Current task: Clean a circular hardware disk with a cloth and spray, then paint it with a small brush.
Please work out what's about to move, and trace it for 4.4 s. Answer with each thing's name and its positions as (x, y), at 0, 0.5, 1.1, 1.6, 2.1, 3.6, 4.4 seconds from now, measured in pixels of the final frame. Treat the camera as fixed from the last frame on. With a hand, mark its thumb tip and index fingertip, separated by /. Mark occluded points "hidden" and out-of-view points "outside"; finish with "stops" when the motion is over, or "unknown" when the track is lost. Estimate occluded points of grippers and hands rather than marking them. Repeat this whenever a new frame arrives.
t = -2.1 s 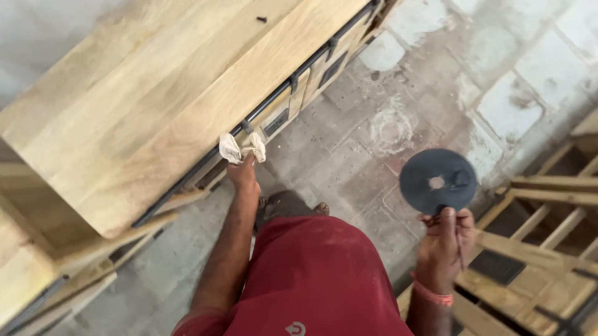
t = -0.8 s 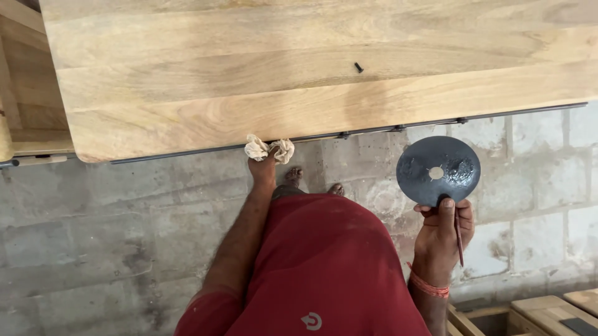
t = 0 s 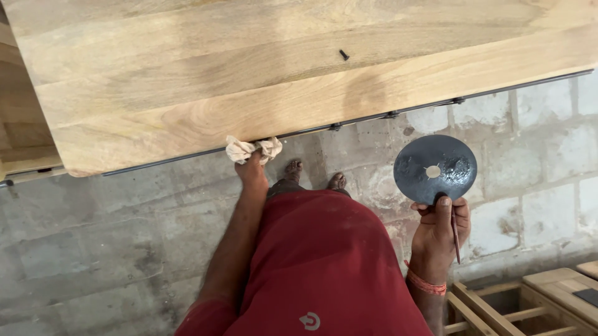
dark round disk with center hole: (435, 171) (427, 160) (426, 164) (423, 160) (447, 167) (566, 165) (593, 184)
crumpled off-white cloth: (253, 149) (256, 149) (261, 149) (259, 148) (332, 132) (333, 126) (375, 113)
small red-handled paintbrush: (456, 233) (450, 223) (447, 229) (445, 223) (467, 230) outside outside
left hand: (262, 147)/(247, 138) (263, 147)/(250, 141) (265, 146)/(253, 138) (265, 147)/(255, 137) (338, 140)/(331, 129) (345, 120)/(321, 117) (382, 111)/(362, 102)
right hand: (449, 198)/(447, 198) (441, 186)/(439, 187) (439, 192)/(438, 192) (438, 187)/(436, 187) (460, 196)/(457, 196) (588, 190)/(585, 190) outside

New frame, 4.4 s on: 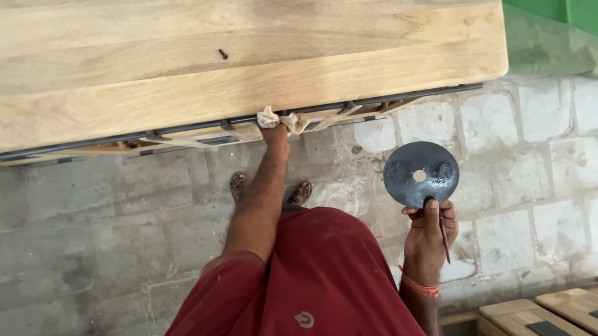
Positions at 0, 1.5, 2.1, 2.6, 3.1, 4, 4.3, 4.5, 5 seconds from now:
dark round disk with center hole: (420, 175) (431, 173) (432, 177) (451, 206) (452, 208) (440, 194) (413, 182) (395, 179) (259, 200)
crumpled off-white cloth: (281, 120) (283, 124) (333, 119) (337, 113) (338, 112) (249, 168) (200, 198) (203, 206) (163, 294)
small red-handled paintbrush: (444, 236) (451, 235) (451, 238) (460, 268) (463, 270) (454, 254) (437, 238) (422, 238) (311, 234)
left hand: (286, 118)/(270, 109) (290, 112)/(276, 105) (338, 122)/(323, 111) (352, 106)/(340, 101) (346, 106)/(336, 103) (259, 163)/(254, 158) (212, 194)/(195, 187) (207, 200)/(199, 196) (157, 293)/(161, 289)
right hand: (435, 202)/(434, 200) (443, 199)/(442, 200) (444, 204)/(443, 203) (459, 235)/(457, 233) (460, 236)/(457, 233) (450, 221)/(450, 220) (427, 207)/(425, 206) (410, 203)/(407, 203) (285, 214)/(284, 215)

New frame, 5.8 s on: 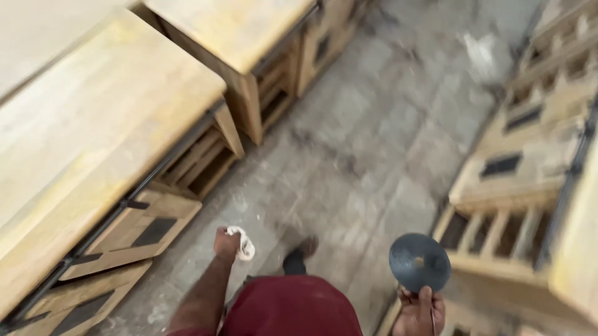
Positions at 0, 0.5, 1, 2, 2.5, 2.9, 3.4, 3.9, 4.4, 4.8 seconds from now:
dark round disk with center hole: (420, 263) (436, 157) (470, 77) outside outside outside outside outside outside outside
crumpled off-white cloth: (241, 243) (262, 219) (327, 143) outside outside outside outside outside outside outside
small red-handled paintbrush: (433, 319) (459, 191) (497, 103) outside outside outside outside outside outside outside
left hand: (237, 227)/(227, 223) (251, 211)/(255, 207) (330, 116)/(321, 117) outside outside outside outside outside outside outside
right hand: (425, 287)/(426, 282) (450, 175)/(448, 175) unknown

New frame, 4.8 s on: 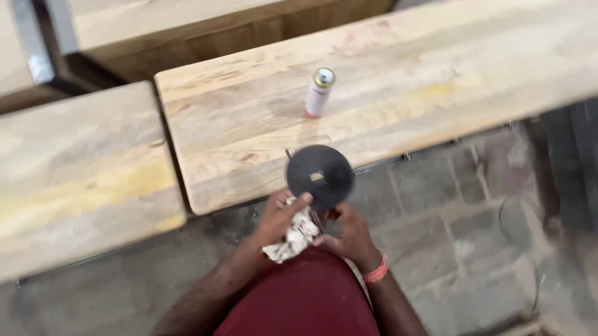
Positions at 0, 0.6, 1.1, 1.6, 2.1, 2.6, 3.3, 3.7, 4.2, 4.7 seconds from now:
dark round disk with center hole: (319, 176) (225, 267) outside outside outside outside outside outside outside outside
crumpled off-white cloth: (294, 237) (273, 308) outside outside outside outside outside outside outside outside
small red-handled paintbrush: (312, 211) (270, 291) outside outside outside outside outside outside outside outside
white and red spray can: (319, 92) (314, 85) (300, 76) (227, 279) (80, 227) (112, 223) outside outside outside outside
left hand: (307, 200)/(311, 205) (237, 285)/(243, 283) outside outside outside outside outside outside outside outside
right hand: (318, 238)/(333, 203) (297, 102)/(323, 58) (294, 88)/(276, 90) outside outside outside/(1, 193) outside outside outside outside

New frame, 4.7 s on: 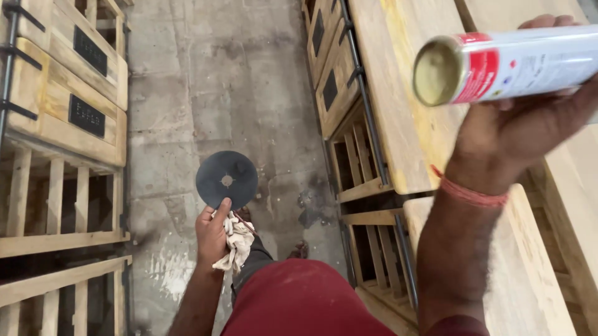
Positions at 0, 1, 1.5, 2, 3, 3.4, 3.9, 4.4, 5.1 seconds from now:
dark round disk with center hole: (227, 180) (224, 191) (231, 191) (234, 188) (236, 195) (236, 193) (236, 190) (233, 193) (240, 188)
crumpled off-white cloth: (237, 243) (236, 253) (241, 252) (242, 250) (243, 258) (244, 255) (245, 251) (241, 254) (247, 249)
small red-handled paintbrush: (245, 223) (243, 233) (248, 233) (250, 230) (252, 238) (253, 237) (253, 233) (251, 236) (257, 232)
white and red spray can: (519, 65) (507, 131) (402, 205) (507, 149) (480, 154) (480, 142) (382, 208) (495, 157) (519, 171)
left hand: (227, 201)/(231, 197) (225, 214)/(229, 211) (232, 212)/(236, 204) (234, 211)/(239, 209) (234, 215)/(240, 211) (235, 214)/(239, 213) (235, 212)/(240, 209) (232, 214)/(236, 211) (240, 209)/(244, 207)
right hand: (445, 84)/(510, 51) (448, 145)/(472, 124) (444, 182)/(437, 152) (505, 165)/(482, 143) (476, 159)/(451, 146) (499, 156)/(468, 139) (417, 183)/(407, 158) (474, 170)/(477, 155) (533, 182)/(506, 161)

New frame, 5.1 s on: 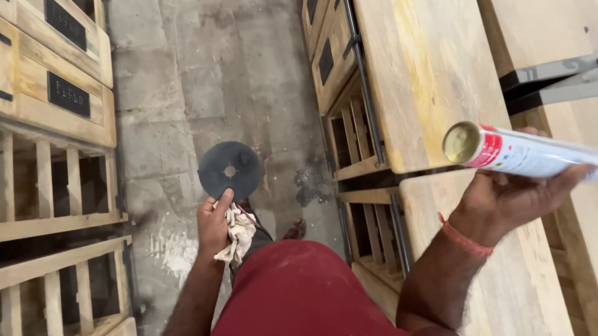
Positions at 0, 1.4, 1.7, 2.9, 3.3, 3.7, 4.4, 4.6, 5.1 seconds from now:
dark round disk with center hole: (230, 171) (219, 167) (211, 163) (86, 59) outside outside outside outside outside
crumpled off-white cloth: (238, 233) (229, 228) (222, 224) (118, 105) outside outside outside outside outside
small red-handled paintbrush: (249, 217) (242, 215) (232, 208) (122, 90) outside outside outside outside hidden
white and red spray can: (528, 155) (502, 157) (443, 158) outside outside outside outside outside outside
left hand: (230, 193)/(234, 190) (220, 188)/(224, 190) (211, 182)/(214, 187) (92, 73)/(97, 74) outside outside outside outside outside
right hand: (544, 169)/(514, 144) (539, 176)/(505, 150) (464, 164)/(435, 140) outside outside outside outside outside outside

